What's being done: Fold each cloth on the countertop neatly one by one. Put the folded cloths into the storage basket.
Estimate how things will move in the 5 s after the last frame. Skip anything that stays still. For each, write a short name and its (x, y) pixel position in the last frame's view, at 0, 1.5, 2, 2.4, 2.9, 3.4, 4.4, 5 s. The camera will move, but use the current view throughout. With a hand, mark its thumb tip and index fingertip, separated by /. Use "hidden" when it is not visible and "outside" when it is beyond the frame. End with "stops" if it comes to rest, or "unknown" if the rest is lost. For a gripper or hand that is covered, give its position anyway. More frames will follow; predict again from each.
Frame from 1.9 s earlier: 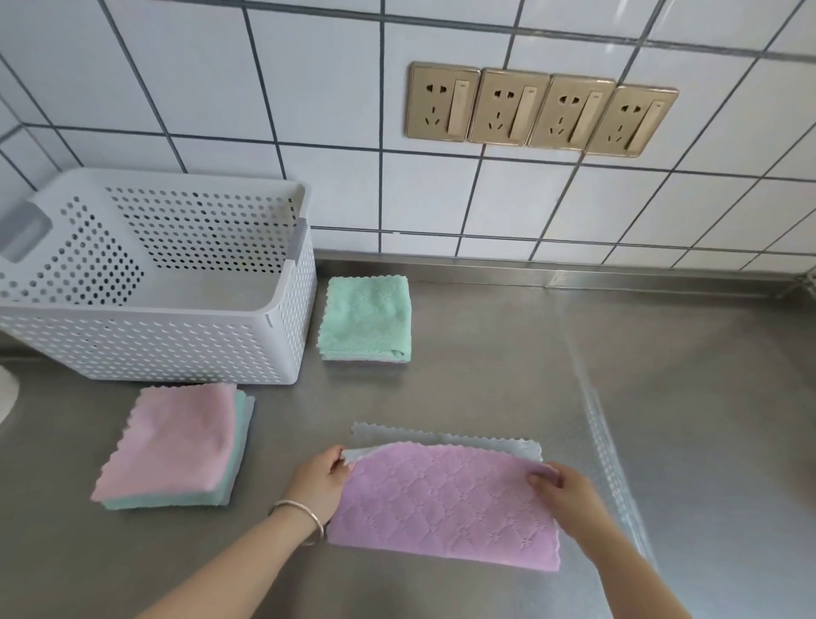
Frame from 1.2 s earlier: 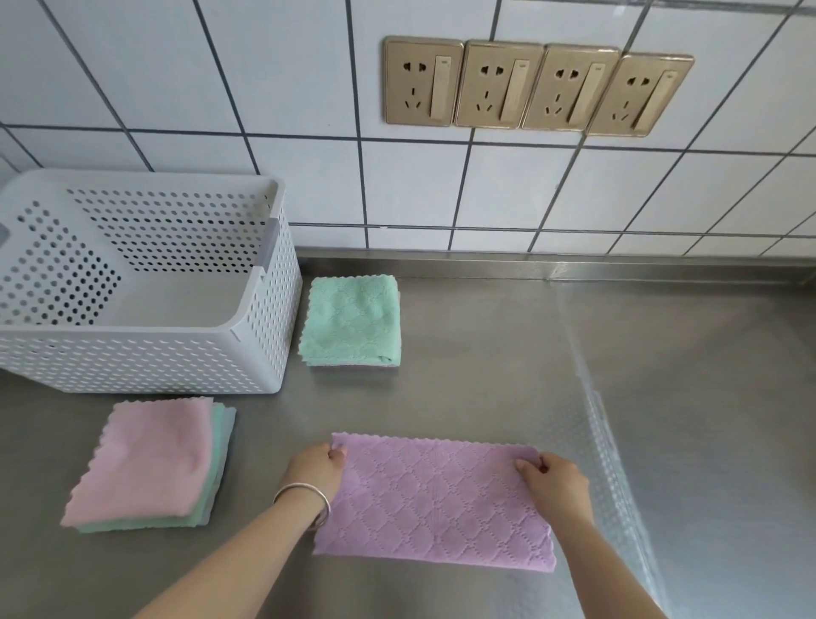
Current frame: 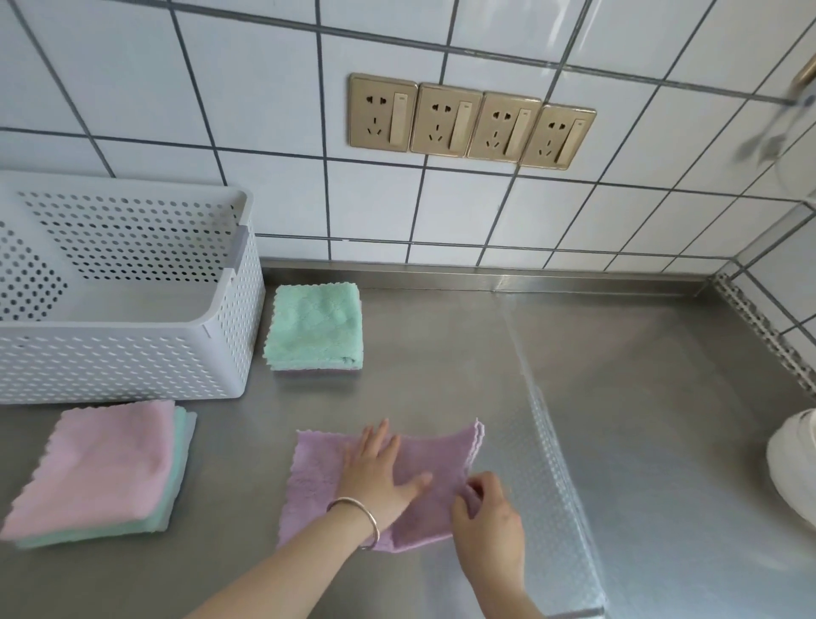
purple quilted cloth: (411, 480) (339, 484) (322, 488) (96, 463) (111, 461) (139, 463) outside (92, 291)
pink and green cloth stack: (99, 472) (99, 472) (99, 472) (99, 472) (99, 472) (108, 532) hidden (62, 331)
left hand: (432, 474)/(395, 427) (305, 473)/(277, 475) (274, 471)/(257, 480) (40, 446)/(26, 450) (69, 441)/(41, 459) (88, 449)/(77, 462) outside (49, 282)/(50, 288)
right hand: (460, 493)/(465, 493) (330, 544)/(352, 479) (356, 460)/(360, 476) (132, 428)/(143, 425) (153, 429)/(191, 428) (164, 435)/(209, 445) outside (117, 281)/(148, 290)

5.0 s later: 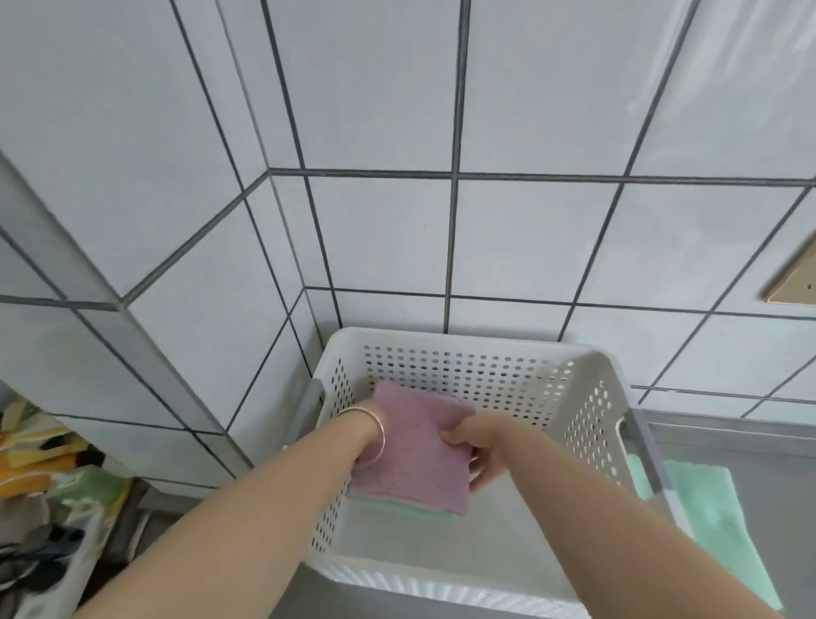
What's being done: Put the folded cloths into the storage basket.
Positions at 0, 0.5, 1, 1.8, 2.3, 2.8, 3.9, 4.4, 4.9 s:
purple quilted cloth: (414, 449) (407, 448) (409, 446) (392, 430) stops
mint green cloth stack: (714, 523) (714, 523) (714, 523) (714, 523) (681, 514) (650, 517) (499, 421) (500, 455) (493, 458)
left hand: (382, 439)/(371, 439) (361, 455)/(354, 445) (396, 476)/(393, 412) (613, 320)/(643, 290) (687, 487)/(631, 464) (621, 488)/(580, 498) (455, 391)/(438, 398) (452, 449)/(448, 445) (432, 428)/(438, 421)
right hand: (442, 442)/(452, 443) (427, 436)/(437, 450) (422, 448)/(422, 408) (616, 337)/(592, 322) (699, 496)/(720, 501) (678, 497)/(687, 520) (525, 398)/(528, 406) (544, 436)/(541, 441) (525, 441)/(534, 445)

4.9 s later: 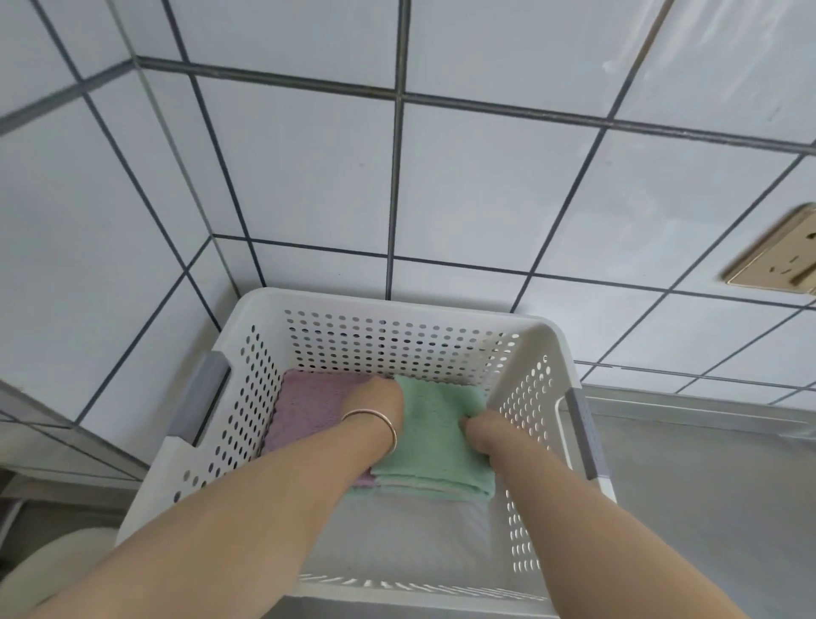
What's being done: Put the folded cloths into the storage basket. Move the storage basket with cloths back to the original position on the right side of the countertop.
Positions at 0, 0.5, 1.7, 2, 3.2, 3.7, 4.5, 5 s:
white perforated storage basket: (376, 459) (376, 459) (376, 459) (376, 459) outside hidden hidden hidden
left hand: (369, 403)/(377, 394) (422, 481)/(408, 407) (414, 495)/(420, 402) (358, 344)/(356, 297) (306, 501)/(303, 461) unknown
right hand: (468, 417)/(477, 420) (411, 478)/(428, 402) (428, 462)/(450, 399) (489, 365)/(487, 343) outside unknown

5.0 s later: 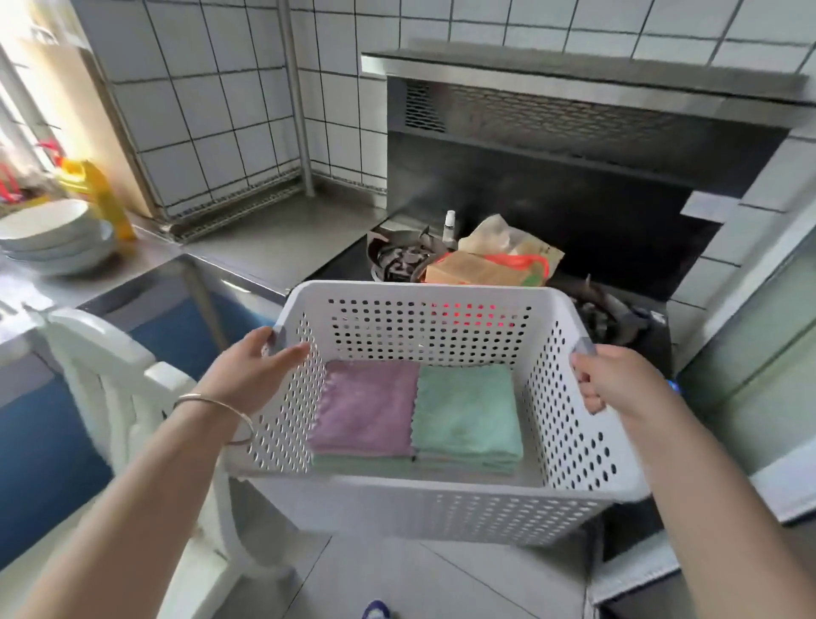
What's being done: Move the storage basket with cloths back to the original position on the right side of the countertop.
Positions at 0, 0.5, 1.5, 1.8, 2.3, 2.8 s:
white perforated storage basket: (431, 415) (324, 268) (243, 221) (251, 226) (266, 216) (281, 202)
left hand: (307, 340)/(290, 339) (234, 188)/(224, 211) (160, 197)/(148, 190) (166, 203)/(153, 197) (197, 196)/(181, 193) (223, 188)/(206, 187)
right hand: (571, 357)/(568, 366) (422, 217)/(417, 220) (292, 170)/(288, 171) (291, 174)/(286, 176) (322, 172)/(321, 164) (310, 172)/(318, 174)

